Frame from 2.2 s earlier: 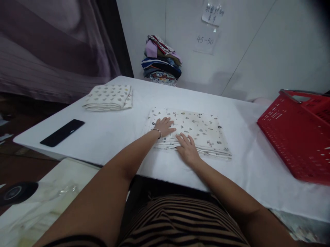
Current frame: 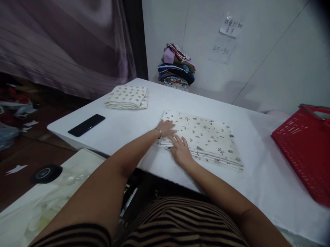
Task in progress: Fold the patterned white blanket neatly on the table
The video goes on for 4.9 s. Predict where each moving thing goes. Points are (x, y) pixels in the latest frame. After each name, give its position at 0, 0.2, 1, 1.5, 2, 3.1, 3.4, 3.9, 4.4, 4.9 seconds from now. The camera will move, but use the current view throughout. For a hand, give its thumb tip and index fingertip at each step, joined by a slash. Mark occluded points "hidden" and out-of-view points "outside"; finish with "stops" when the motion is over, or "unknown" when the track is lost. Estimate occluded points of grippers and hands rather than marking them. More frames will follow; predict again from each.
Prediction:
white patterned blanket: (200, 138) (200, 138) (200, 138) (200, 138) (202, 133) (195, 132) (198, 129) (198, 131) (198, 131) (193, 130)
left hand: (176, 131)/(175, 126) (174, 134)/(174, 130) (185, 156)/(189, 146) (180, 154)/(184, 145) (160, 138)/(155, 134) unknown
right hand: (171, 151)/(171, 154) (178, 154)/(174, 151) (199, 163)/(200, 150) (237, 170)/(236, 160) (240, 159)/(243, 166) (238, 165)/(241, 169) (237, 162)/(239, 165) (237, 163)/(238, 156) (204, 151)/(204, 144) (211, 134)/(214, 128)

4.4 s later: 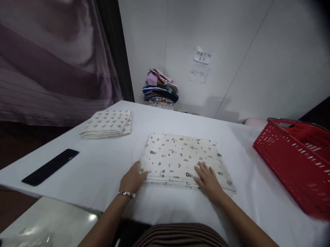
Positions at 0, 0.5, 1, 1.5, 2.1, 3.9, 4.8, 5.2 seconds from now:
white patterned blanket: (184, 159) (180, 159) (180, 159) (180, 158) (179, 159) (209, 157) (208, 158) (207, 160)
left hand: (146, 171)/(140, 162) (143, 159)/(140, 161) (144, 163)/(142, 160) (147, 158)/(149, 162) (147, 158)/(149, 160) (223, 173)/(219, 160) (204, 163)/(204, 157) (193, 159)/(186, 152)
right hand: (195, 177)/(194, 167) (199, 155)/(202, 148) (207, 153)/(210, 148) (179, 148)/(181, 141) (177, 144)/(179, 139) (229, 161)/(218, 162) (222, 172)/(226, 161) (226, 170)/(226, 166)

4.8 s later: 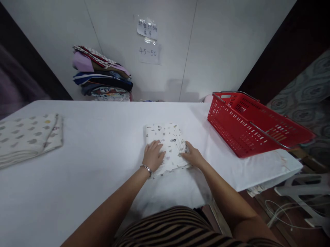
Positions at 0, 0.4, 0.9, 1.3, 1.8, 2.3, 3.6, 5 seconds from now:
white patterned blanket: (166, 146) (166, 148) (167, 148) (167, 148) (137, 154) stops
left hand: (164, 152)/(164, 146) (153, 152)/(146, 147) (154, 153)/(148, 150) (160, 152)/(154, 151) (120, 145)/(117, 140) (137, 169)/(135, 166) (139, 173)/(137, 178) (136, 179)/(140, 173)
right hand: (182, 154)/(186, 142) (185, 151)/(186, 146) (188, 148)/(188, 150) (185, 149)/(188, 148) (165, 159)/(167, 147) (165, 138)/(167, 140) (156, 155)/(153, 155) (159, 155)/(155, 155)

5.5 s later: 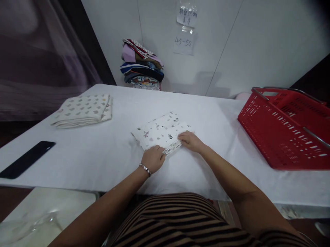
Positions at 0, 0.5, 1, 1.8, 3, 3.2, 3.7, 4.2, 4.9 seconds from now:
left hand: (164, 154)/(163, 153) (163, 152)/(162, 153) (162, 150)/(161, 152) (166, 154)/(165, 153) (167, 152)/(165, 154) (166, 152)/(164, 154) (163, 155)/(168, 148) (160, 160)/(167, 151) (160, 161)/(167, 156)
right hand: (181, 141)/(177, 141) (181, 141)/(177, 140) (181, 139)/(178, 139) (181, 139)/(178, 139) (181, 140)/(178, 138) (181, 141)/(178, 139) (181, 142)/(178, 140) (181, 142)/(178, 140) (191, 138)/(187, 134)

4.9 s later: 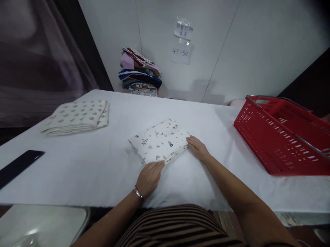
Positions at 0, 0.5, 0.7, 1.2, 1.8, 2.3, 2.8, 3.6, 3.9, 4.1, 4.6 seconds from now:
white patterned blanket: (161, 141) (161, 143) (161, 143) (175, 148) stops
left hand: (159, 170)/(166, 164) (160, 173)/(167, 167) (158, 173)/(167, 166) (155, 172)/(163, 165) (156, 174)/(163, 166) (158, 176)/(162, 166) (157, 174)/(161, 166) (166, 152)/(169, 148) (164, 142)/(160, 134) (163, 143)/(159, 135) (164, 136)/(161, 129)
right hand: (190, 144)/(186, 141) (184, 135)/(186, 132) (183, 137)/(187, 138) (197, 152)/(202, 152) (152, 135)/(154, 128) (153, 135)/(156, 129) (148, 137)/(151, 129) (172, 137)/(176, 129) (184, 138)/(187, 131) (185, 140)/(188, 133) (179, 136)/(182, 129)

